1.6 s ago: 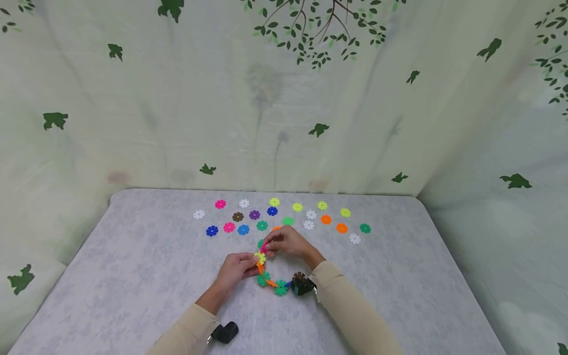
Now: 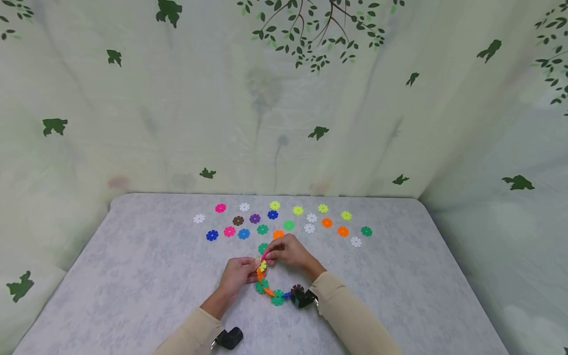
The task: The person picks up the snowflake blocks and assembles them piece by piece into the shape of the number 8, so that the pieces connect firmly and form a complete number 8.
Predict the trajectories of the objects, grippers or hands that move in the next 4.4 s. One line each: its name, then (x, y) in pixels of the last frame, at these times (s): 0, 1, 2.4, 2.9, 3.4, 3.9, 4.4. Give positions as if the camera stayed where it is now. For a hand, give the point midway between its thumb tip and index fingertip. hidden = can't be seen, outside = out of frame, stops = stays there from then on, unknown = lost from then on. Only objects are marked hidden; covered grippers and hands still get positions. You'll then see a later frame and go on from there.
multicolored snowflake block chain: (263, 287) (263, 291) (268, 290) (270, 290) (273, 286) (281, 288) (280, 289)
pink snowflake block: (264, 256) (267, 260) (260, 262) (260, 264) (260, 263) (264, 268) (263, 270)
orange snowflake block: (278, 234) (278, 234) (265, 249) (260, 254) (258, 255) (261, 258) (261, 260)
right hand: (257, 256) (261, 252) (256, 244) (251, 249) (249, 250) (267, 239) (301, 230)

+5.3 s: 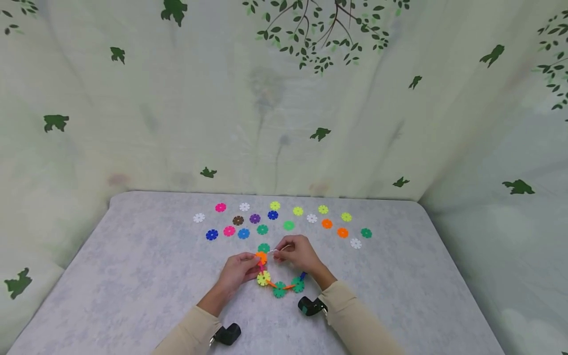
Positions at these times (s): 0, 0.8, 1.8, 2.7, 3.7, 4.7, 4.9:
multicolored snowflake block chain: (280, 289) (280, 288) (288, 286) (289, 283) (283, 291) (286, 296) (288, 297)
pink snowflake block: (262, 269) (262, 268) (266, 272) (267, 270) (263, 273) (265, 280) (266, 280)
orange snowflake block: (261, 258) (260, 258) (262, 263) (262, 261) (261, 263) (264, 270) (263, 271)
left hand: (252, 258) (251, 259) (255, 259) (255, 260) (252, 259) (262, 257) (263, 259)

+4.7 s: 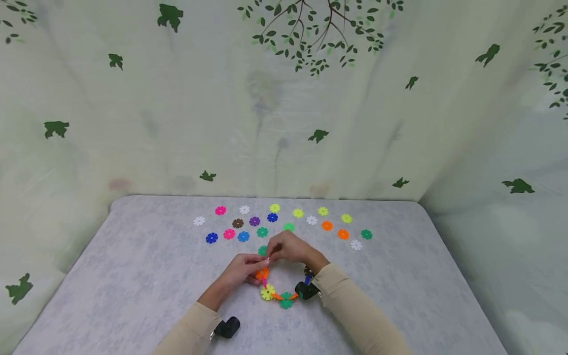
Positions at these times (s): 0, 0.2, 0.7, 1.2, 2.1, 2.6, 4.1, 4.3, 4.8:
multicolored snowflake block chain: (286, 300) (287, 301) (293, 297) (293, 296) (293, 294) (293, 293) (307, 292) stops
pink snowflake block: (264, 283) (265, 284) (268, 286) (269, 285) (270, 286) (270, 286) (279, 292) stops
orange snowflake block: (263, 273) (263, 275) (264, 278) (265, 277) (264, 277) (264, 277) (272, 286) stops
white snowflake block: (267, 260) (267, 261) (266, 263) (266, 264) (266, 265) (266, 266) (270, 275) stops
orange snowflake block: (343, 235) (343, 235) (343, 233) (332, 234) (268, 254) (266, 255) (269, 264) stops
right hand: (260, 259) (269, 252) (332, 231) (323, 232) (259, 248) (256, 251) (319, 237) (348, 240) (346, 243)

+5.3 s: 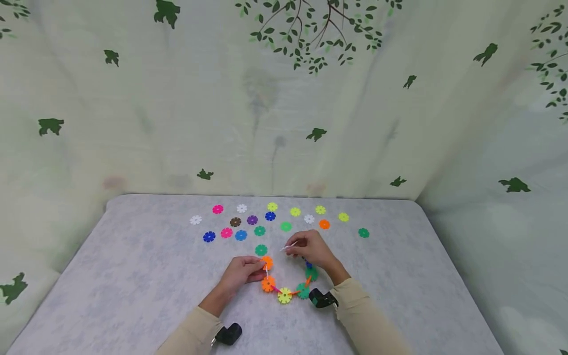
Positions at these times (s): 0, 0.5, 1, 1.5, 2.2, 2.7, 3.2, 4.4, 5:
orange snowflake block: (267, 262) (267, 263) (266, 265) (269, 268) (266, 274) stops
white snowflake block: (289, 247) (273, 254) (270, 257) (273, 259) (269, 261) stops
green snowflake block: (364, 233) (364, 233) (364, 233) (364, 233) (364, 231) (364, 231) (356, 232) (270, 255) (270, 254)
right hand: (279, 248) (266, 255) (263, 256) (265, 257) (342, 225) (359, 230) (348, 230) (263, 252) (261, 251)

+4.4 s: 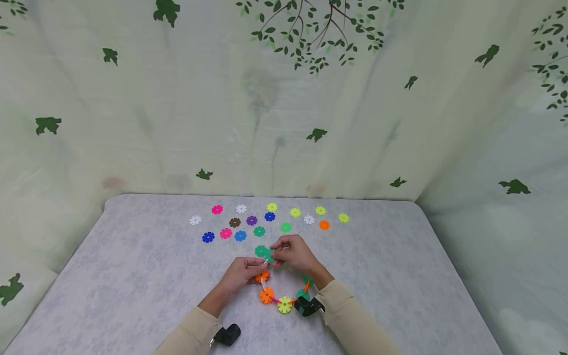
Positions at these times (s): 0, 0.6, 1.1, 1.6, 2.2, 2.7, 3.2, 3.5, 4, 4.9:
multicolored snowflake block chain: (303, 296) (308, 290) (311, 289) (311, 289) (311, 288) (311, 288) (311, 287) stops
pink snowflake block: (276, 301) (281, 298) (287, 301) (287, 301) (287, 302) (287, 301) (288, 301) (288, 302) (286, 302) (293, 305)
orange snowflake block: (267, 296) (272, 294) (278, 301) (277, 300) (277, 300) (278, 300) (278, 301) (277, 301) (277, 301) (284, 308)
white snowflake block: (264, 285) (267, 284) (271, 293) (270, 292) (271, 292) (271, 292) (271, 293) (271, 293) (270, 293) (275, 302)
orange snowflake block: (263, 276) (264, 276) (265, 284) (265, 283) (265, 284) (265, 284) (266, 283) (265, 284) (264, 285) (266, 297)
white snowflake block: (266, 264) (267, 265) (266, 273) (266, 273) (266, 272) (266, 273) (266, 272) (266, 272) (265, 275) (264, 286)
green snowflake block: (270, 256) (269, 256) (267, 262) (268, 262) (268, 262) (268, 262) (268, 262) (269, 262) (268, 266) (262, 277)
orange snowflake block: (324, 225) (324, 225) (324, 225) (324, 225) (312, 233) (279, 253) (276, 254) (276, 255) (273, 256) (268, 264)
right hand: (263, 253) (260, 252) (290, 231) (316, 226) (305, 230) (273, 253) (270, 254) (269, 253) (265, 256) (297, 223)

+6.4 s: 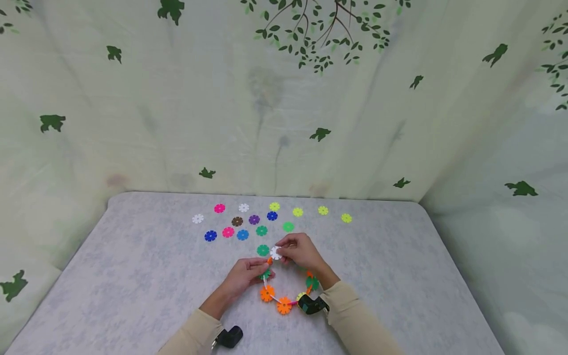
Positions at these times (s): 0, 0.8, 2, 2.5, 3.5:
yellow snowflake block: (346, 218) (346, 218) (347, 218) (329, 225) (277, 256)
right hand: (268, 249) (266, 249) (338, 217) (321, 224) (268, 256)

